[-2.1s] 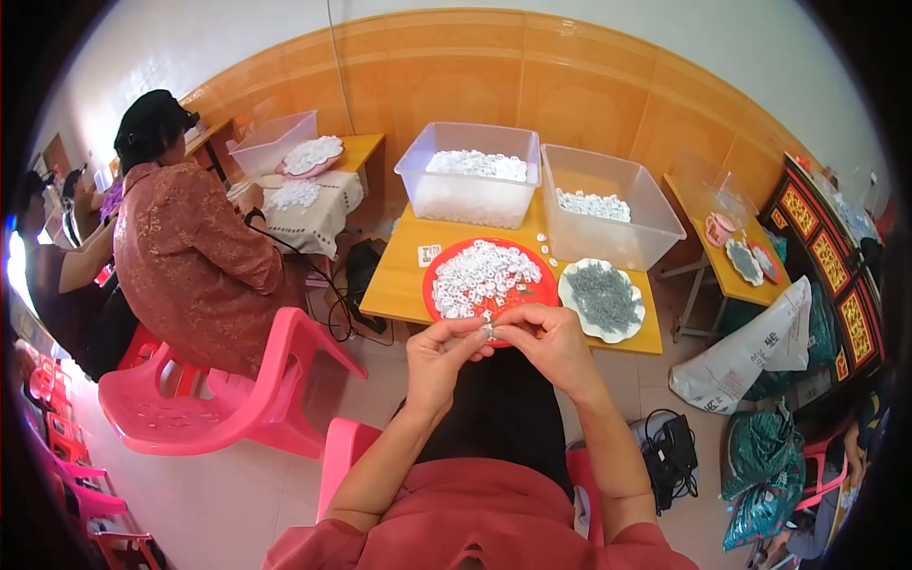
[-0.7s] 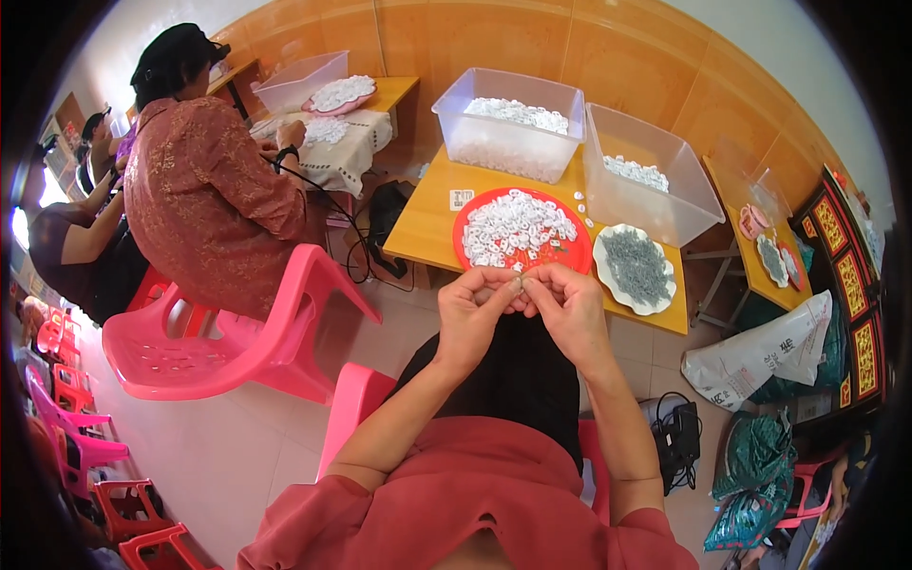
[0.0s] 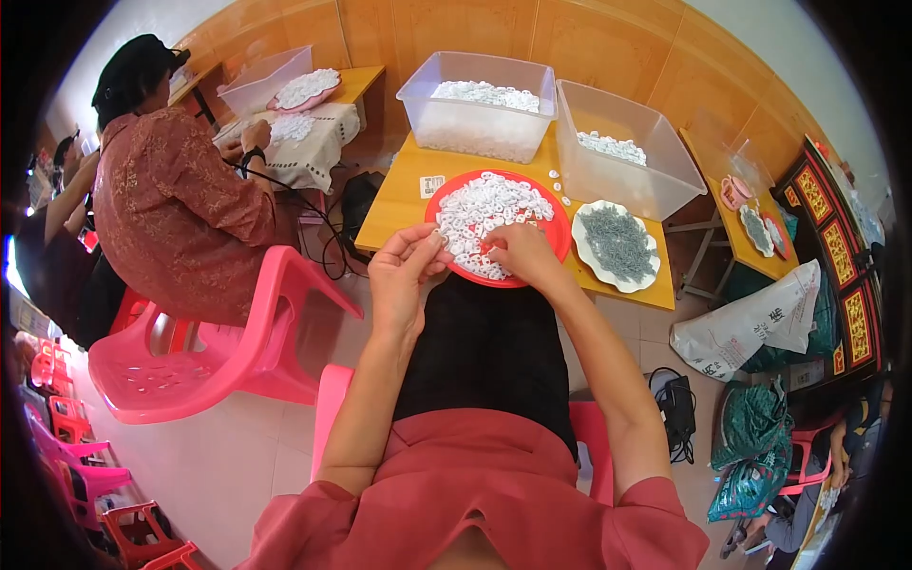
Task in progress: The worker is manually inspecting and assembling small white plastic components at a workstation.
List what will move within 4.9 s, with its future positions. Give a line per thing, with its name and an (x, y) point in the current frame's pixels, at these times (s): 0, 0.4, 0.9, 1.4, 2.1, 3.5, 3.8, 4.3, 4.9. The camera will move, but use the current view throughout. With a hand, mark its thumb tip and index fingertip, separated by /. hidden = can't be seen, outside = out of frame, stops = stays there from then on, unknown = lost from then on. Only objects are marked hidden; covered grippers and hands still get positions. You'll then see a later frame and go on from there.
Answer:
white plastic shell: hidden hidden hidden (498, 238) (531, 234) (527, 238) (522, 240) (521, 244) (516, 249)
small metal clip: (440, 235) (439, 235) (441, 238) (490, 248) (511, 258) (511, 255) (512, 253) (513, 252) hidden
left hand: (436, 248)/(438, 239) (437, 249)/(438, 240) (437, 251)/(437, 241) (483, 266)/(486, 255) (503, 268)/(507, 262) (502, 264)/(504, 255) (504, 267)/(502, 255) stops
right hand: (497, 261)/(496, 257) (505, 239)/(505, 234) (496, 230)/(497, 227) (512, 259)/(503, 266) (544, 247)/(527, 244) (545, 254)/(534, 239) (540, 257)/(530, 242) (537, 260)/(530, 243) (537, 267)/(528, 250)

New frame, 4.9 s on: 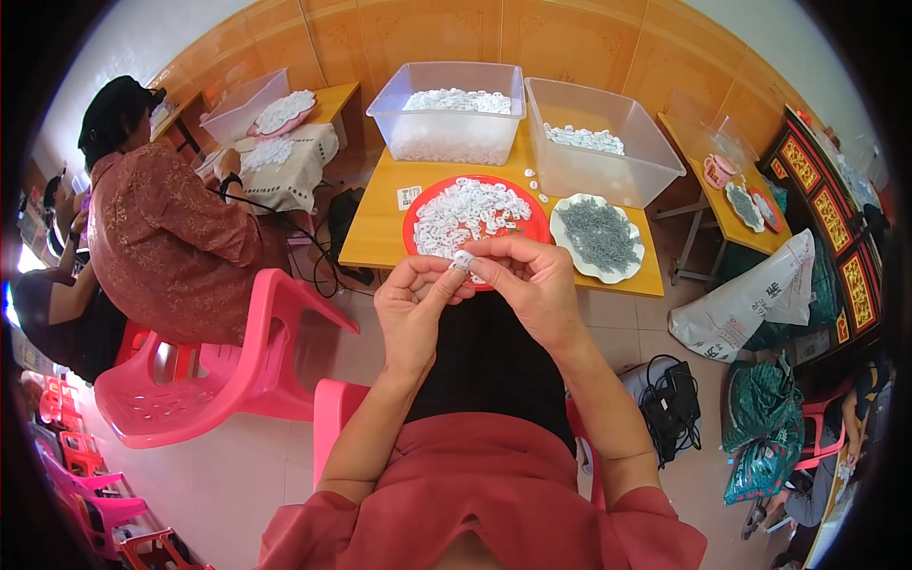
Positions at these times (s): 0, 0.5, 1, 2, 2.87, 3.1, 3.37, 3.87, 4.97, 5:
white plastic shell: (462, 261) (459, 272) (453, 272) (453, 285) (443, 272) (445, 267) (449, 271) (473, 274) hidden hidden
left hand: (459, 283)/(452, 274) (468, 292)/(471, 261) (456, 289)/(468, 268) (433, 293)/(473, 275) (423, 283)/(452, 264) (443, 282)/(463, 259) (445, 287)/(464, 264) (467, 287)/(483, 265) (418, 261)/(429, 256) (420, 261)/(430, 256)
right hand: (481, 276)/(472, 260) (483, 282)/(493, 268) (473, 281)/(475, 287) (455, 311)/(478, 310) (458, 289)/(460, 301) (468, 274)/(457, 302) (485, 271)/(462, 301) (489, 287)/(478, 310) (501, 247)/(506, 246) (500, 244)/(506, 244)

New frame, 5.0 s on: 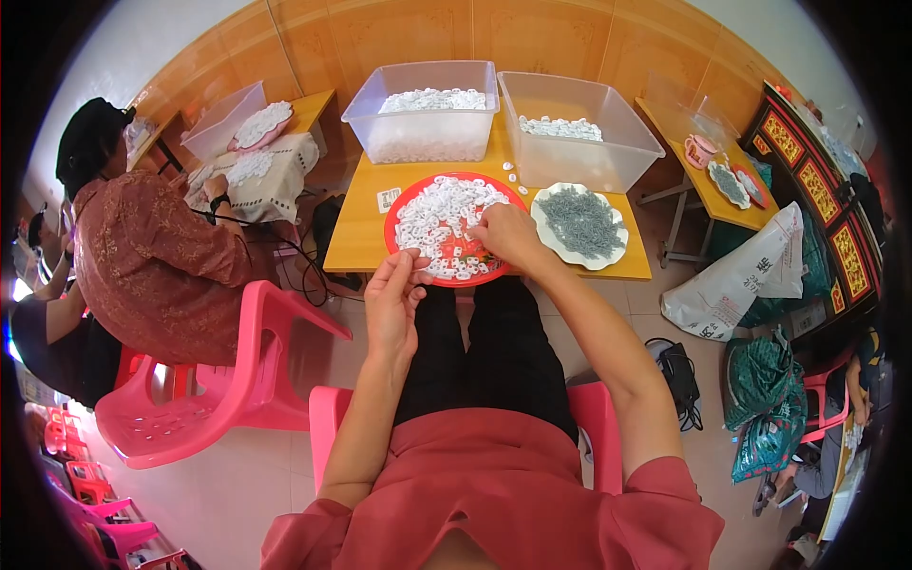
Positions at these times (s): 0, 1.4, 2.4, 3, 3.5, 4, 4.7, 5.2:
left hand: (405, 268)/(416, 262) (428, 264)/(436, 257) (449, 273)/(448, 269) (453, 276)/(453, 273) (448, 267)/(452, 266) stops
right hand: (485, 243)/(492, 242) (489, 250)/(489, 245) (462, 268)/(464, 273) (463, 270)/(464, 281) (468, 261)/(469, 256) (472, 273)/(466, 262) (479, 271)/(469, 262) (471, 261)/(467, 263)

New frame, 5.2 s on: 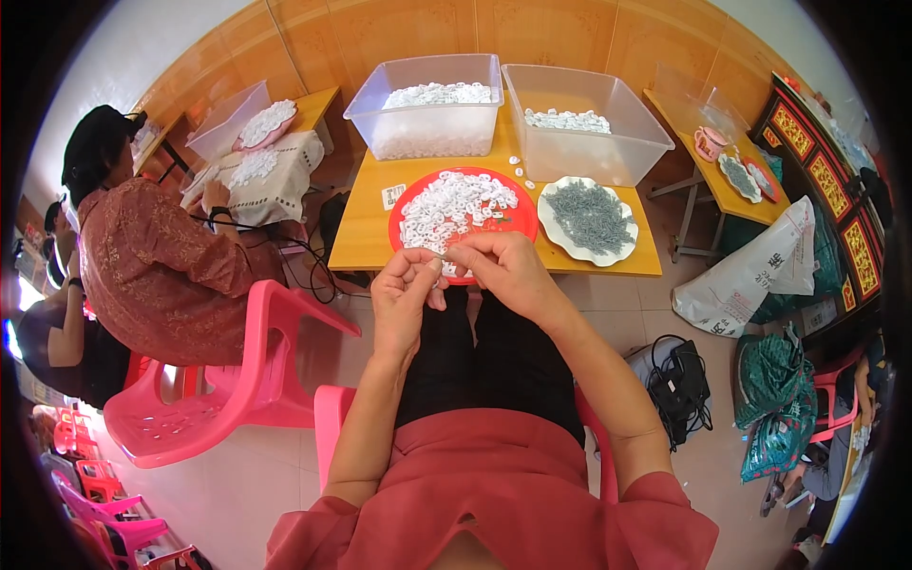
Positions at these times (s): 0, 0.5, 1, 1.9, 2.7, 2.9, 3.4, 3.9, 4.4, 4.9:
small metal clip: (442, 258) (451, 261) (458, 264) (443, 260) (449, 256) (445, 259) (448, 261) (455, 257) (461, 261) (460, 264)
left hand: (438, 274)/(440, 270) (452, 280)/(452, 278) (461, 282)/(459, 282) (435, 272)/(441, 274) (436, 272)/(442, 255) (444, 273)/(448, 247) (446, 272)/(443, 239) (453, 272)/(451, 242) (459, 275)/(455, 243) (462, 277)/(453, 242)
right hand: (460, 266)/(458, 268) (464, 273)/(463, 273) (467, 272)/(466, 271) (456, 273)/(448, 265) (473, 256)/(470, 252) (473, 262)/(466, 257) (466, 270)/(458, 255) (472, 269)/(463, 252) (475, 269)/(468, 252) (473, 274)/(470, 256)

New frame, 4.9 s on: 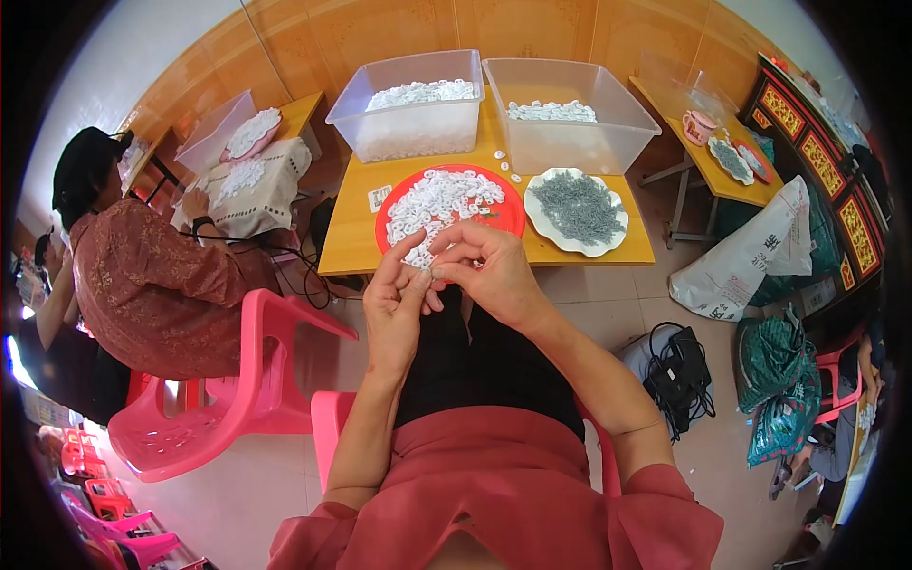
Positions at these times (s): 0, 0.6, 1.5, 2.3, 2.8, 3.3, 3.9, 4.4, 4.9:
white plastic shell: hidden hidden hidden hidden (414, 262) (414, 267) (427, 244) (426, 247) (424, 253)
small metal clip: (430, 271) (404, 258) (401, 256) (397, 254) (390, 254) (395, 258) (408, 261) (414, 259) (418, 261)
left hand: (433, 284)/(423, 249) (397, 266)/(385, 240) (395, 264)/(400, 249) (395, 264)/(399, 247) (384, 272)/(395, 240) (386, 276)/(396, 245) (401, 275)/(395, 245) (412, 278)/(398, 246) (419, 278)/(403, 249)
right hand: (445, 280)/(440, 262) (479, 228)/(474, 218) (474, 223)/(479, 223) (450, 232)/(451, 226) (429, 275)/(413, 262) (424, 280)/(410, 269) (443, 259)/(430, 249) stops

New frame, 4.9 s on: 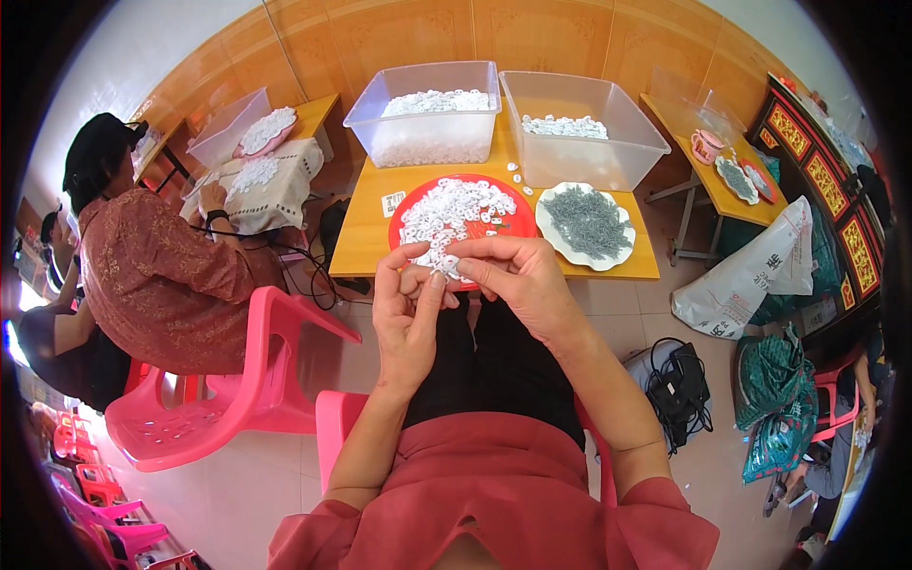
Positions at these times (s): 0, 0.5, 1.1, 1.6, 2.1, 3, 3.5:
white plastic shell: (449, 265) (449, 272) (452, 288) (443, 283) (446, 285) (441, 293) (437, 281)
left hand: (442, 290)/(428, 260) (445, 293)/(429, 264) (451, 302)/(461, 281) (445, 298)/(451, 277) (443, 297)/(454, 278) (424, 307)/(451, 292) (419, 297)/(442, 279)
right hand: (468, 277)/(455, 266) (470, 282)/(459, 263) (473, 294)/(478, 257) (458, 290)/(452, 304) (460, 295)/(462, 314) (447, 316)/(468, 316) (446, 306)/(458, 304)

